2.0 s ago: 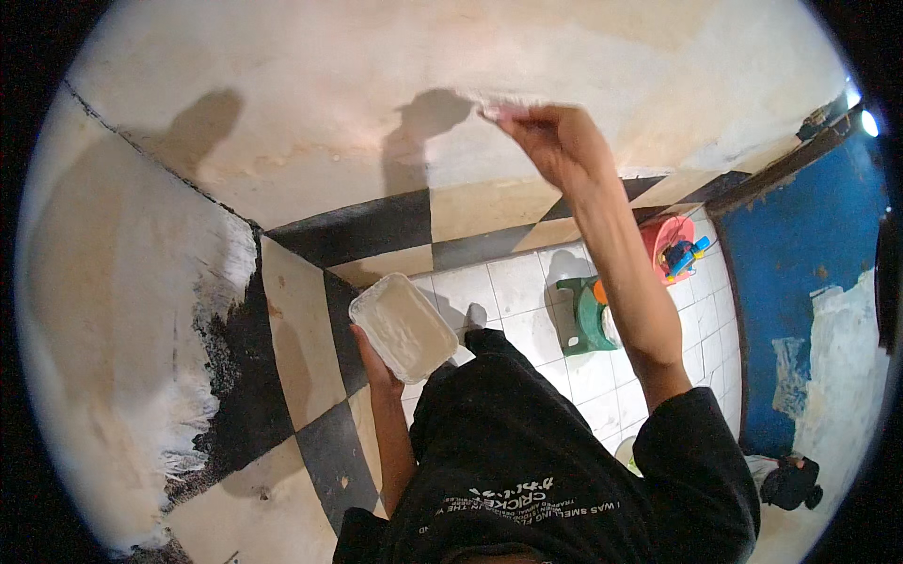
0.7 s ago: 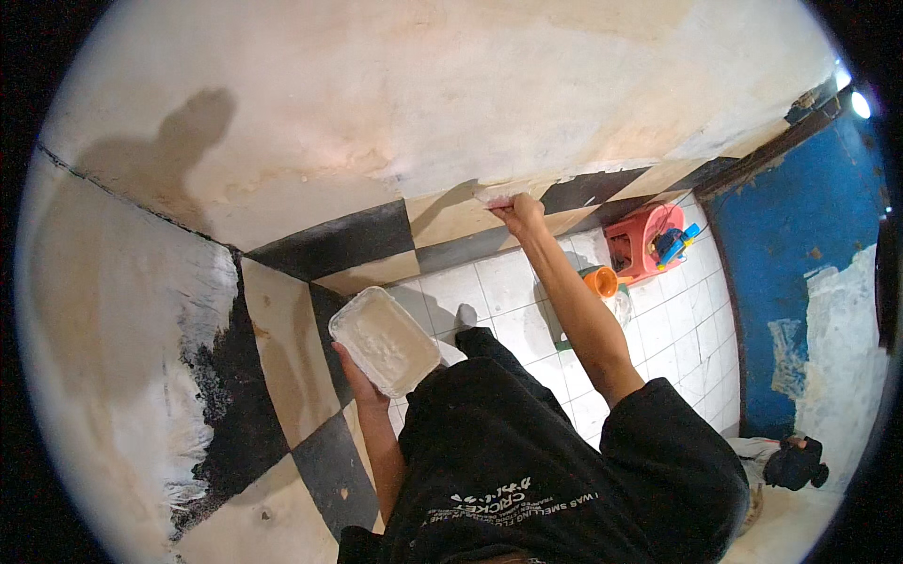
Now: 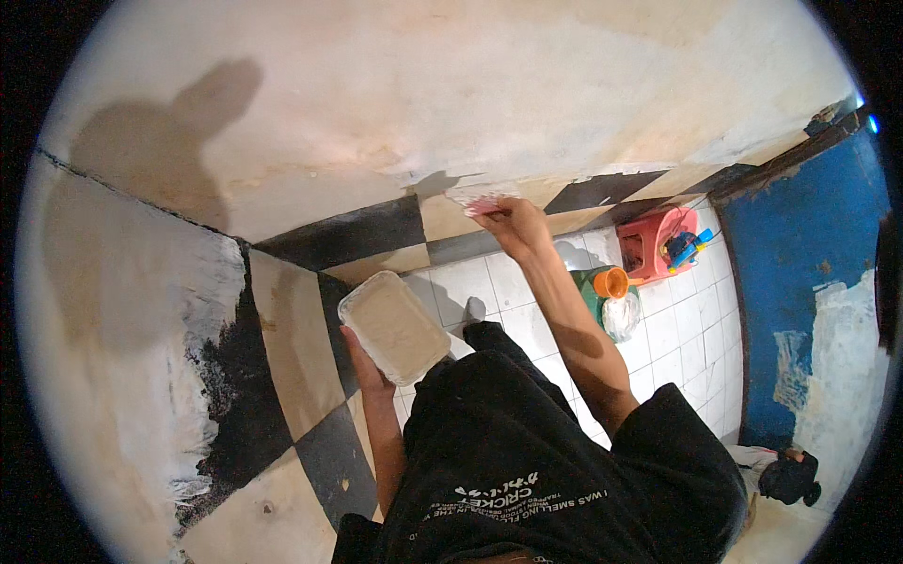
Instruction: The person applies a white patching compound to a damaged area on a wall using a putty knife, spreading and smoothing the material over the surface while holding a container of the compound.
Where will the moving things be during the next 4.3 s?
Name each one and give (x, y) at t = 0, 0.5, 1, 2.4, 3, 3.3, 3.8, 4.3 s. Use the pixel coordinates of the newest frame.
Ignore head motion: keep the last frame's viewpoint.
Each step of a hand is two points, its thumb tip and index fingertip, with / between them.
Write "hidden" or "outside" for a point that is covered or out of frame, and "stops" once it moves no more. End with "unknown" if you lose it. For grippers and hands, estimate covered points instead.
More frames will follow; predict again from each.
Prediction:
plastic tub of white patching compound: (394, 329) (380, 341) (376, 345) hidden hidden (384, 343) stops
red plastic putty knife: (484, 202) (439, 143) (429, 184) (519, 182) (510, 194) (452, 164) (464, 213) (448, 167)
left hand: (343, 330)/(370, 308) (330, 350)/(357, 325) (325, 353)/(351, 326) unknown
right hand: (498, 203)/(482, 201) (457, 133)/(437, 135) (442, 175)/(430, 176) (534, 173)/(519, 177) (521, 190)/(508, 192) (466, 152)/(452, 155) (479, 208)/(466, 208) (468, 173)/(443, 170)

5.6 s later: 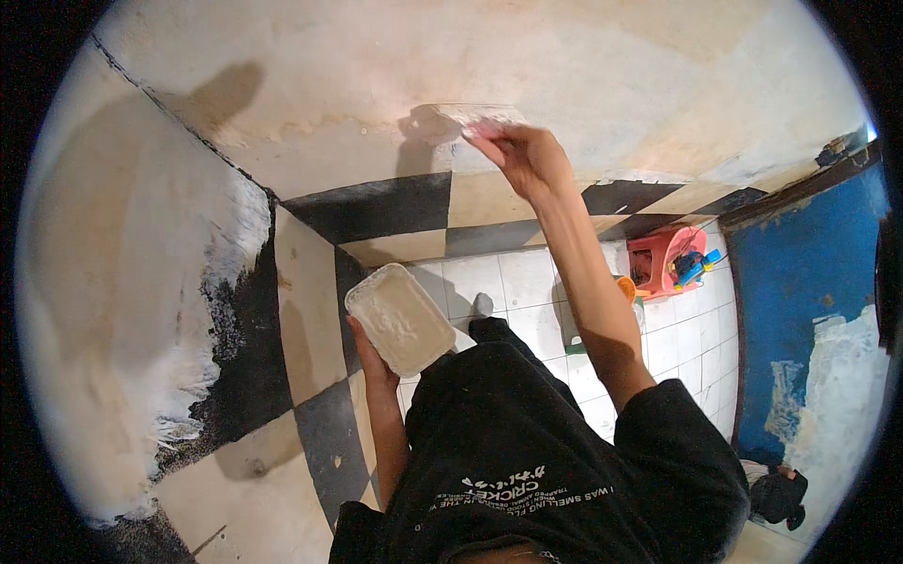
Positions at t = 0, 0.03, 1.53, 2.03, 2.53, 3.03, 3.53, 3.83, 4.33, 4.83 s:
plastic tub of white patching compound: (399, 319) (399, 319) (399, 317) (407, 309) (434, 290) (438, 295) (419, 283) (413, 296) (402, 308) (396, 315)
red plastic putty knife: (480, 121) (487, 133) (507, 185) (513, 101) (444, 285) (439, 294) (474, 246) (469, 194) (460, 119) (464, 121)
left hand: (346, 320)/(374, 300) (347, 320)/(375, 301) (347, 318)/(376, 295) (352, 306)/(384, 282) (377, 277)/(418, 259) (391, 277)/(431, 265) (362, 279)/(399, 257) (360, 291)/(390, 273) (351, 310)/(380, 289) (344, 318)/(371, 295)
right hand: (501, 130)/(481, 131) (510, 138)/(490, 137) (521, 180)/(506, 184) (546, 108)/(526, 107) (460, 274)/(468, 271) (448, 276)/(457, 276) (505, 243)/(497, 249) (484, 203)/(474, 199) (494, 120)/(474, 120) (488, 108)/(478, 111)

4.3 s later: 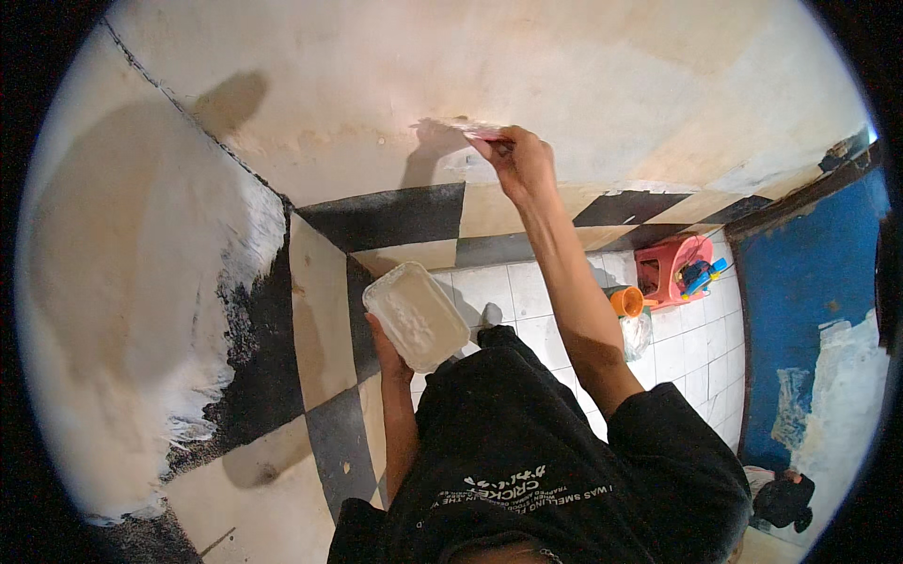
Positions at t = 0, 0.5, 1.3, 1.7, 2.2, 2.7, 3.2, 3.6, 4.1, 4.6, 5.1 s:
red plastic putty knife: (476, 131) (478, 133) (535, 115) (452, 167) (467, 193) (493, 142) (482, 123) (487, 160) (490, 178) (508, 186) (565, 110)
left hand: (366, 316)/(394, 297) (359, 325)/(385, 303) (362, 326)/(389, 305) (364, 316)/(392, 292) (354, 332)/(381, 308) (353, 331)/(379, 307) (355, 329)/(383, 304) (358, 324)/(385, 301) (363, 327)/(388, 304) (359, 334)/(383, 311) (355, 332)/(380, 309)
right hand: (508, 132)/(489, 132) (501, 120)/(491, 123) (557, 127)/(537, 127) (467, 153)/(453, 154) (481, 189)/(466, 188) (512, 155)/(492, 151) (508, 123)/(485, 121) (502, 134)/(491, 137) (503, 175)/(492, 173) (526, 184)/(510, 182) (583, 131)/(561, 124)

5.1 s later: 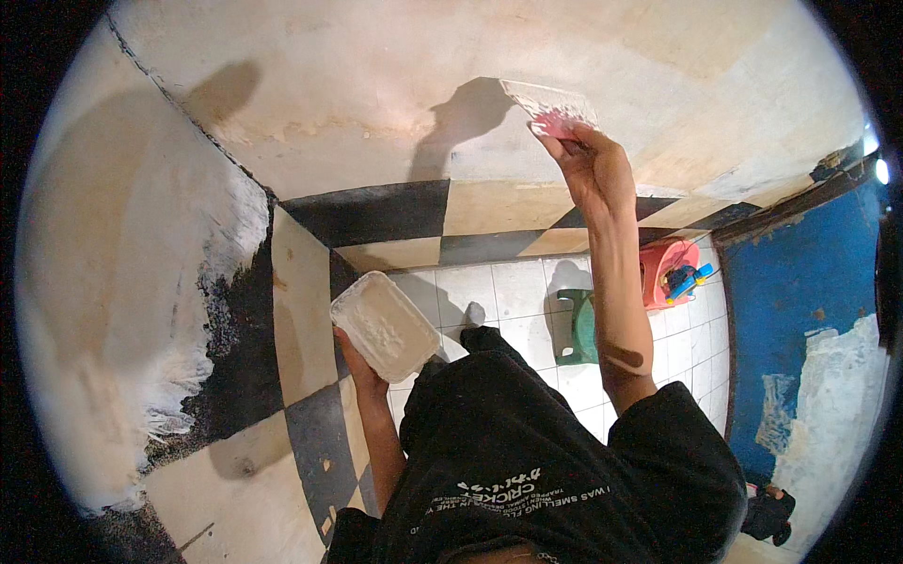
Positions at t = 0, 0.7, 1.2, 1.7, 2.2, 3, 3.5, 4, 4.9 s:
red plastic putty knife: (552, 109) (442, 119) (448, 142) (429, 198) (472, 168) (479, 167) (470, 187) (460, 178) (495, 166)
right hand: (570, 130)/(547, 123) (473, 116)/(453, 116) (471, 120)/(457, 127) (451, 184)/(435, 185) (486, 172)/(467, 170) (495, 158)/(483, 162) (486, 185)/(471, 181) (478, 172)/(459, 172) (517, 157)/(501, 162)

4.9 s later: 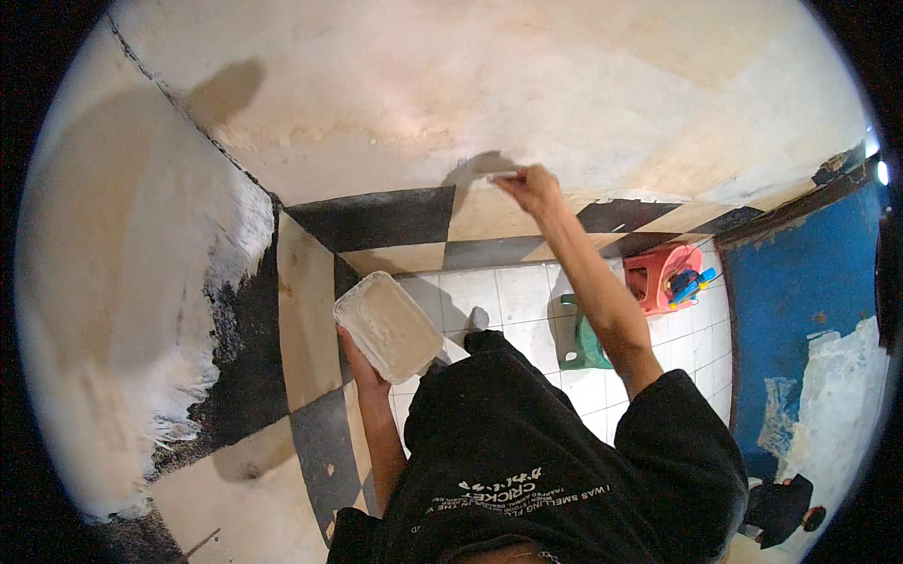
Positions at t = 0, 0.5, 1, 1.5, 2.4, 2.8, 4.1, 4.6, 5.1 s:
red plastic putty knife: (497, 175) (469, 208) (477, 166) (440, 142) (494, 176) (477, 156) (510, 138) (469, 152) (471, 186)
right hand: (519, 165)/(502, 171) (487, 199)/(470, 203) (500, 175)/(481, 173) (463, 135)/(441, 138) (510, 184)/(494, 182) (498, 154)/(480, 152) (531, 139)/(513, 140) (492, 144)/(478, 145) (485, 179)/(469, 180)

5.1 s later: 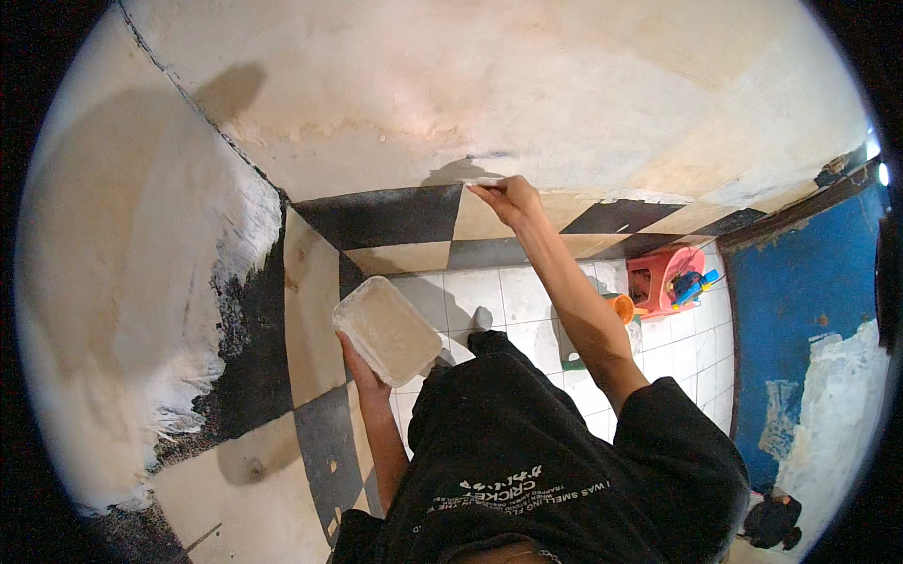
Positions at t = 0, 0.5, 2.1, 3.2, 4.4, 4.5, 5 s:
red plastic putty knife: (484, 182) (512, 181) (519, 150) (493, 184) (490, 199) (487, 187) (505, 163)
right hand: (498, 176)/(482, 176) (528, 181)/(513, 181) (546, 147)/(531, 148) (511, 177)/(496, 176) (507, 194)/(493, 194) (498, 181)/(486, 182) (526, 169)/(504, 166)

